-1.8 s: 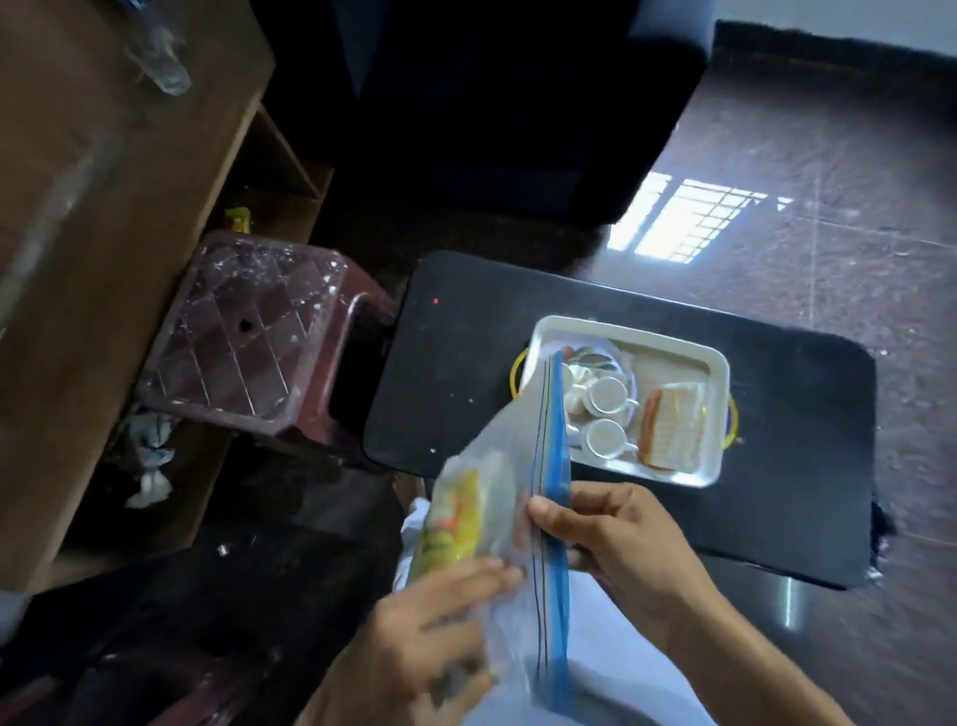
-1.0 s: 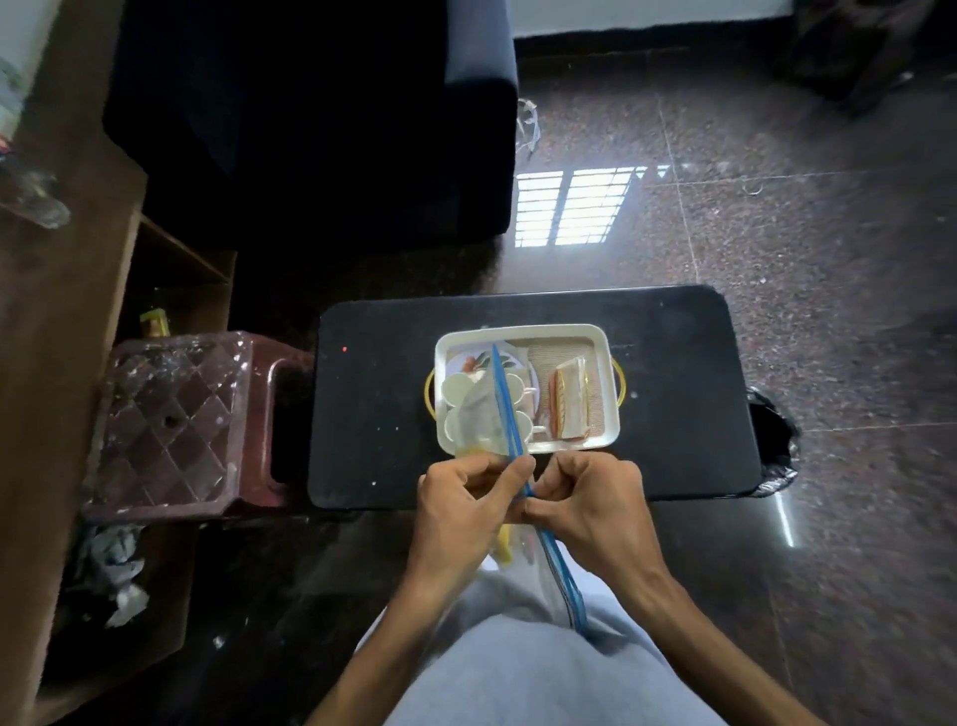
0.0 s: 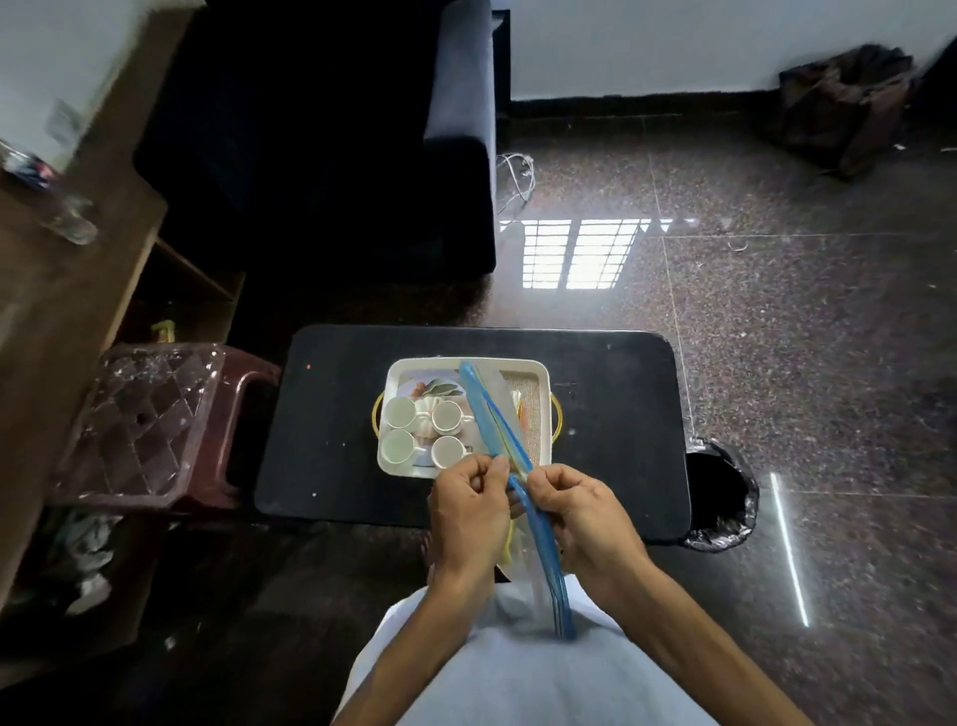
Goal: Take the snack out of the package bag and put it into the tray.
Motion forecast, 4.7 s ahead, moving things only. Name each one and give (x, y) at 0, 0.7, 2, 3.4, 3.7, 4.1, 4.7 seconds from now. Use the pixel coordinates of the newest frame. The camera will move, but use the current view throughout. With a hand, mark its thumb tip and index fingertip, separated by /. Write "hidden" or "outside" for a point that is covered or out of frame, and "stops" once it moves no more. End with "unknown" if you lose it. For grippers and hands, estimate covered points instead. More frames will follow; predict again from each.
clear zip bag with blue seal: (516, 486) (530, 475) (475, 475) (524, 460) (556, 462) (565, 458) (569, 472)
yellow Zoff soya chunks packet: (508, 536) hidden (465, 495) (649, 418) (658, 376) (620, 421) (610, 430)
maroon mixture snack packet: hidden hidden hidden (534, 463) (558, 457) (569, 446) (581, 458)
green snack packet: hidden hidden hidden (530, 415) (550, 425) (555, 421) (566, 431)
left hand: (501, 455)/(517, 467) (520, 431)/(534, 435) (428, 419)/(460, 420) (476, 409)/(498, 408) (492, 416)/(515, 413) (498, 432)/(521, 425) (505, 447)/(529, 441)
right hand: (522, 483)/(519, 494) (522, 467)/(533, 481) (474, 473)/(443, 456) (674, 419)/(668, 381) (676, 383)/(681, 371) (637, 423)/(639, 421) (638, 431)/(653, 434)

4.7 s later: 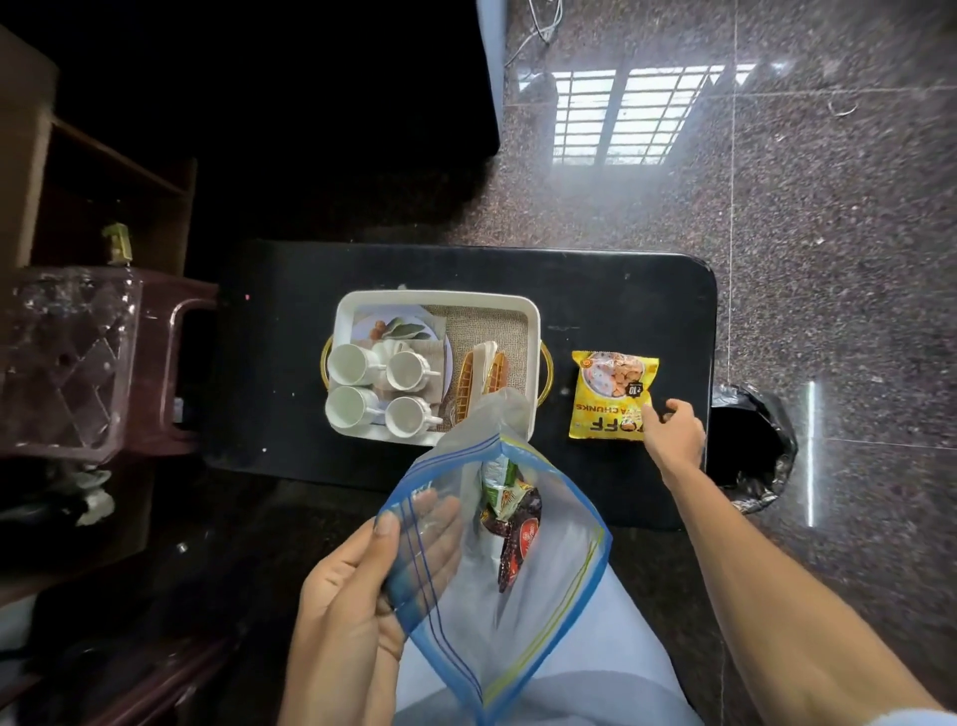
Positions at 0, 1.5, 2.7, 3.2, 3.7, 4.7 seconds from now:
clear zip bag with blue seal: (493, 566) (356, 589) hidden hidden hidden (295, 660)
maroon mixture snack packet: (517, 539) hidden hidden hidden (615, 320) (615, 320)
left hand: (395, 522)/(440, 504) (299, 497)/(331, 489) unknown
right hand: (648, 403)/(668, 403) (427, 546)/(410, 521) unknown

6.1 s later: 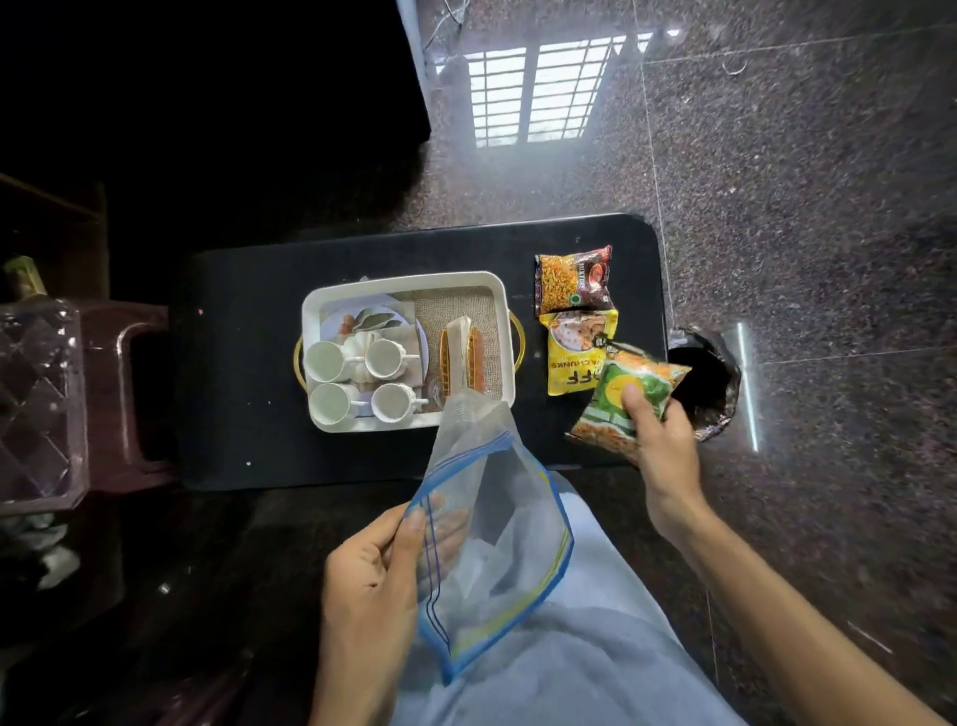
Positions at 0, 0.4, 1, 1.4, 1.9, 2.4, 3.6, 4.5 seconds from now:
clear zip bag with blue seal: (489, 539) (516, 534) (514, 539) (500, 553) (408, 587) (570, 485) (720, 459) (744, 418)
green snack packet: (625, 400) (591, 430) (583, 415) stops
left hand: (418, 508)/(445, 496) (449, 520)/(473, 509) (446, 529)/(475, 517) (428, 525)/(454, 513) (367, 477)/(391, 493) (460, 476)/(456, 431) (723, 452)/(721, 448) (745, 414)/(740, 402)
right hand: (625, 384)/(624, 388) (592, 420)/(600, 442) (580, 409)/(596, 431) (611, 423)/(616, 428) (455, 543)/(452, 442) (585, 471)/(625, 436) (695, 473)/(738, 419) (742, 420)/(746, 426)

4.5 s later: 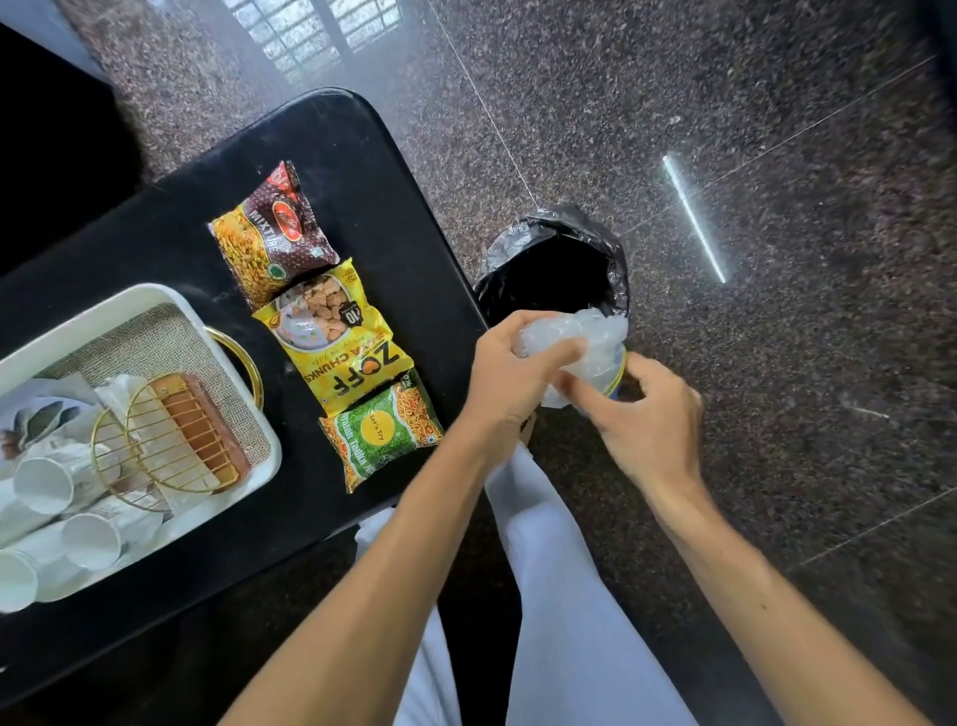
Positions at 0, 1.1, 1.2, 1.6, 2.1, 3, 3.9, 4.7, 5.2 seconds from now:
clear zip bag with blue seal: (576, 352) (534, 289) (533, 293) stops
green snack packet: (381, 430) (381, 430) (381, 430) (381, 430) (367, 433) outside outside outside outside
left hand: (574, 347)/(565, 327) (524, 318)/(533, 299) (509, 326)/(515, 307) (416, 420)/(423, 400) (329, 478)/(305, 454) outside outside outside (261, 229)/(256, 174)
right hand: (557, 369)/(582, 364) (550, 313)/(574, 300) (552, 316)/(574, 303) (522, 315)/(522, 301) (385, 425)/(427, 389) outside outside (124, 241)/(158, 213) (245, 232)/(299, 199)

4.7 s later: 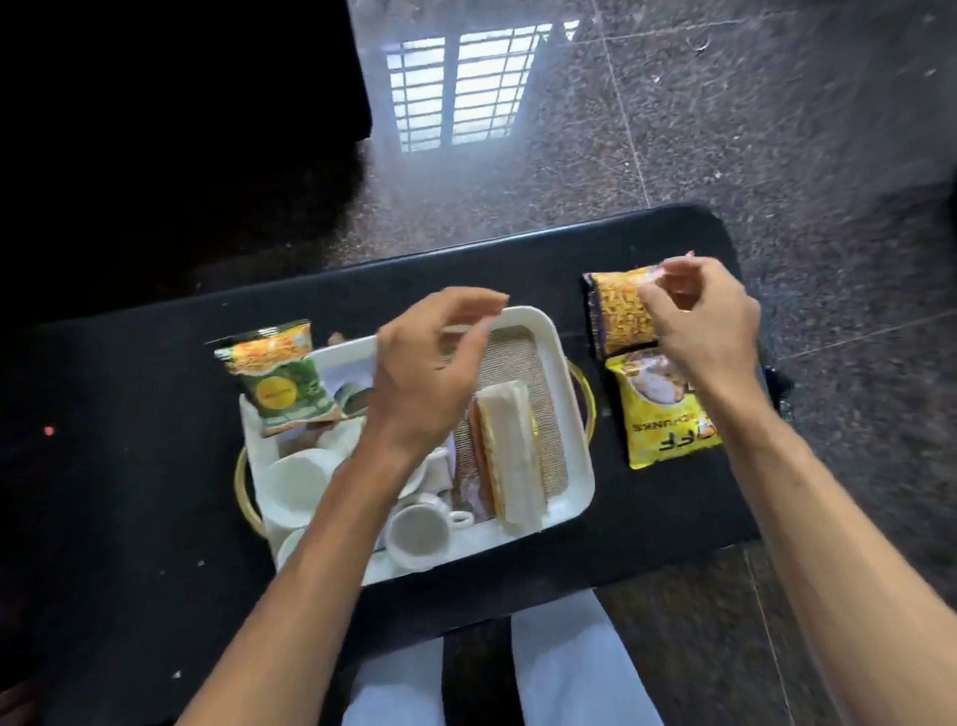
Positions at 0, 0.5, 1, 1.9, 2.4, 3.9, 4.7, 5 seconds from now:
yellow Zoff soya chunks packet: (665, 407) (665, 407) (665, 407) (665, 407) (665, 407) (670, 284) (524, 304) (515, 307)
maroon mixture snack packet: (628, 307) (647, 303) (631, 250) (399, 334) (378, 334) stops
left hand: (484, 314)/(501, 297) (659, 296)/(646, 252) (629, 269)/(613, 237) (385, 340)/(377, 341) (417, 379)/(361, 342) (600, 289)/(597, 290) (435, 310)/(427, 299) (464, 293)/(447, 259)
right hand: (645, 282)/(659, 268) (658, 296)/(683, 282) (659, 244)/(684, 194) (411, 345)/(432, 319) (537, 320)/(548, 303) (721, 305)/(732, 284) (547, 312)/(538, 279) (529, 319)/(527, 282)

